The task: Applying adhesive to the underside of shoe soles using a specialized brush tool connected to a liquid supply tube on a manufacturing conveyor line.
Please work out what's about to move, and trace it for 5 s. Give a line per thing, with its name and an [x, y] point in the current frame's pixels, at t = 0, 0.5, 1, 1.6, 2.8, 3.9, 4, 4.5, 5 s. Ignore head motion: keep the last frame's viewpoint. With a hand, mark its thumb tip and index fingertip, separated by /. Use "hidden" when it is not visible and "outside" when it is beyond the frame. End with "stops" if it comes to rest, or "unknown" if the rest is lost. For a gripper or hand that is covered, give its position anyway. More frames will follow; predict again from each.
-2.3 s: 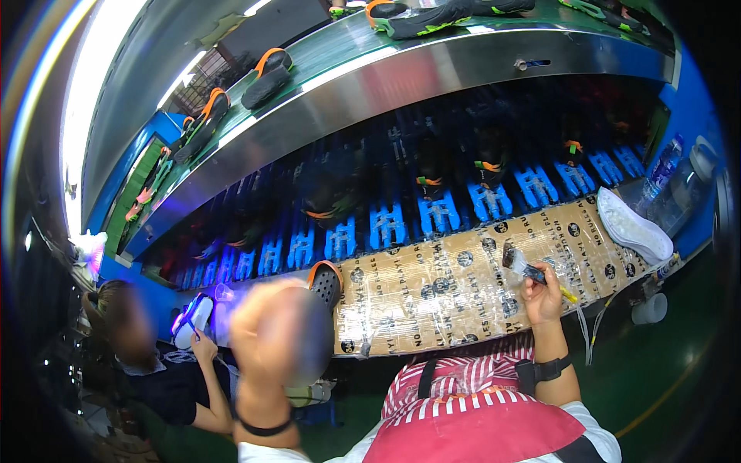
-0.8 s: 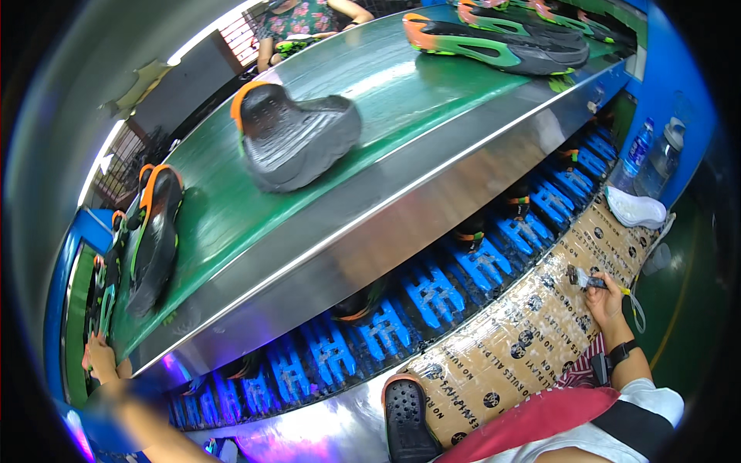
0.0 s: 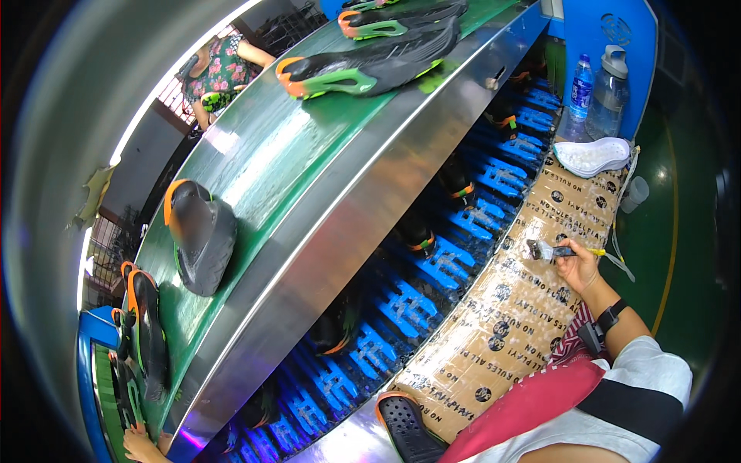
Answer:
glue brush with yellow-taped handle and tube: [563, 251] [555, 252] [555, 258] [557, 256] [595, 270] [566, 337] [555, 359] [574, 341] [574, 363]
black sole with orange and green trim: [127, 394] [143, 404] [234, 447] [497, 320] [518, 334] [517, 348] [510, 345] [506, 356] [501, 351]
right hand: [573, 239]/[562, 244] [564, 241]/[555, 245] [559, 248]/[552, 252] [563, 245]/[553, 251] [603, 265]/[590, 262] [556, 343]/[558, 330] [545, 361]/[546, 349] [565, 353]/[561, 339] [565, 371]/[562, 362]

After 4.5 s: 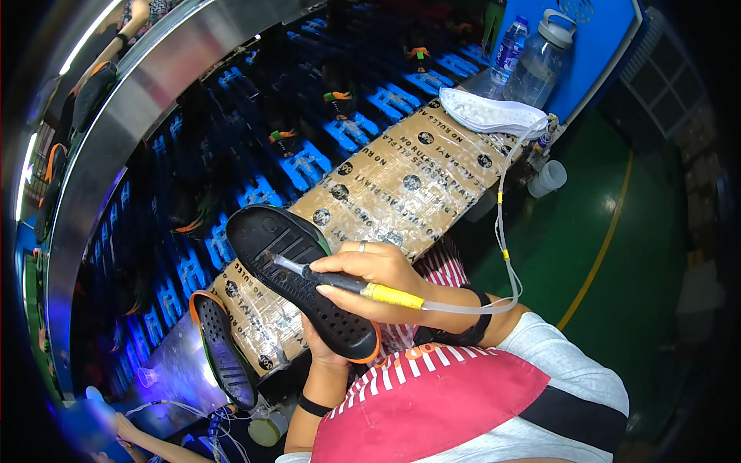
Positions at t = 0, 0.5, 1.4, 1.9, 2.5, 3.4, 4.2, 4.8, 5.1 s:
glue brush with yellow-taped handle and tube: [343, 281] [342, 312] [341, 340] [355, 340] [359, 341] [365, 334] [376, 288] [378, 259] [349, 253]
black sole with orange and green trim: [301, 282] [301, 277] [247, 269] [234, 267] [254, 248] [337, 264] [243, 250] [306, 302] [315, 298]
left hand: [300, 304]/[325, 278] [300, 308]/[326, 287] [258, 303]/[284, 267] [239, 310]/[275, 267] [244, 301]/[277, 272] [293, 282]/[312, 277] [241, 290]/[255, 266] [271, 328]/[309, 291] [282, 332]/[330, 295]
right hand: [328, 291]/[317, 268] [327, 316]/[320, 300] [332, 347]/[317, 334] [349, 357]/[335, 345] [354, 353]/[334, 340] [358, 350]/[340, 340] [370, 305]/[356, 288] [365, 267]/[353, 257] [326, 256]/[326, 244]

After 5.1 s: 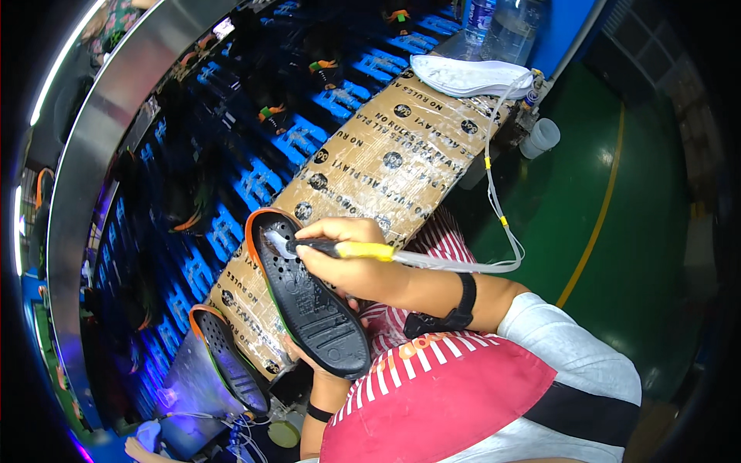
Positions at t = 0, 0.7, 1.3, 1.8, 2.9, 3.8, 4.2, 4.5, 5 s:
glue brush with yellow-taped handle and tube: [329, 248] [298, 279] [295, 322] [303, 314] [336, 345] [363, 351] [359, 353] [363, 349] [368, 347]
black sole with orange and green trim: [307, 294] [306, 297] hidden hidden [214, 291] [271, 256] [318, 285] [317, 296] [306, 303]
left hand: [279, 334]/[322, 289] [295, 336]/[329, 302] unknown
right hand: [304, 255]/[304, 241] [286, 284]/[281, 265] [296, 323]/[291, 312] [291, 330]/[280, 307] [331, 363]/[305, 347] [361, 352]/[334, 357] [364, 352]/[340, 360] [367, 350]/[343, 354] [375, 347]/[350, 351]

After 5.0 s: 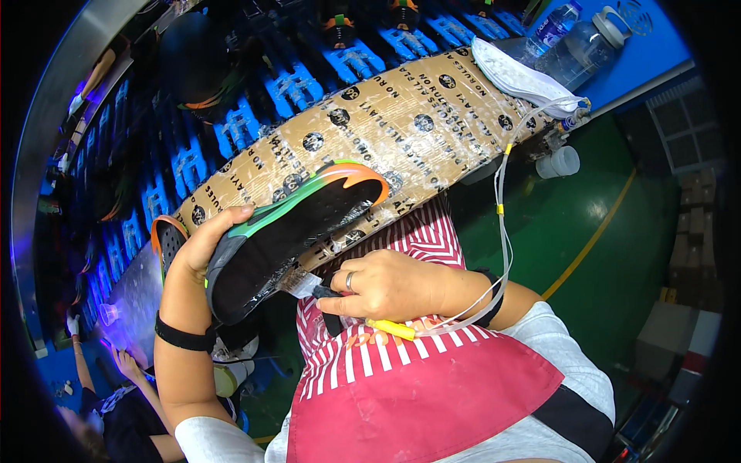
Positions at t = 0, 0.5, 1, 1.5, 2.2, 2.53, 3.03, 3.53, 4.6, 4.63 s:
glue brush with yellow-taped handle and tube: [345, 304] [359, 274] [383, 206] [383, 193] [410, 138] [408, 138] [405, 138] stops
black sole with orange and green trim: [169, 255] [169, 255] [169, 255] [169, 255] [169, 255] [169, 255] [141, 307] [129, 295] hidden hidden
black sole with orange and green trim: [289, 238] [290, 222] [329, 232] [247, 224] [242, 241] stops
left hand: [243, 208]/[265, 218] [238, 201]/[271, 201] [279, 226]/[319, 221] [213, 256]/[254, 220] [232, 291]/[272, 265] [240, 342]/[246, 330] [207, 348]/[185, 352] [166, 340]/[149, 339] [35, 255]/[33, 256] [38, 257]/[36, 256]
right hand: [352, 307]/[325, 303] [350, 296]/[331, 273] [372, 211]/[362, 205] [371, 210]/[364, 183] [416, 134]/[404, 125] [414, 133]/[402, 125] [413, 136]/[401, 126] stops

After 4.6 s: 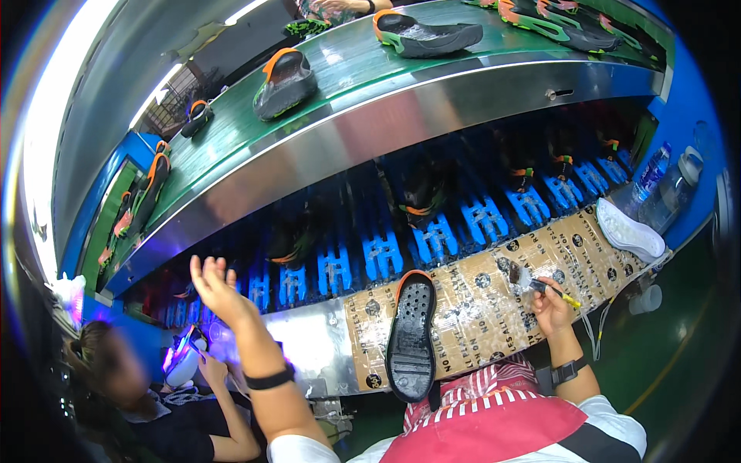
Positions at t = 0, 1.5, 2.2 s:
left hand: [206, 262]/[196, 256] [446, 393]/[447, 381] [451, 382]/[451, 375]

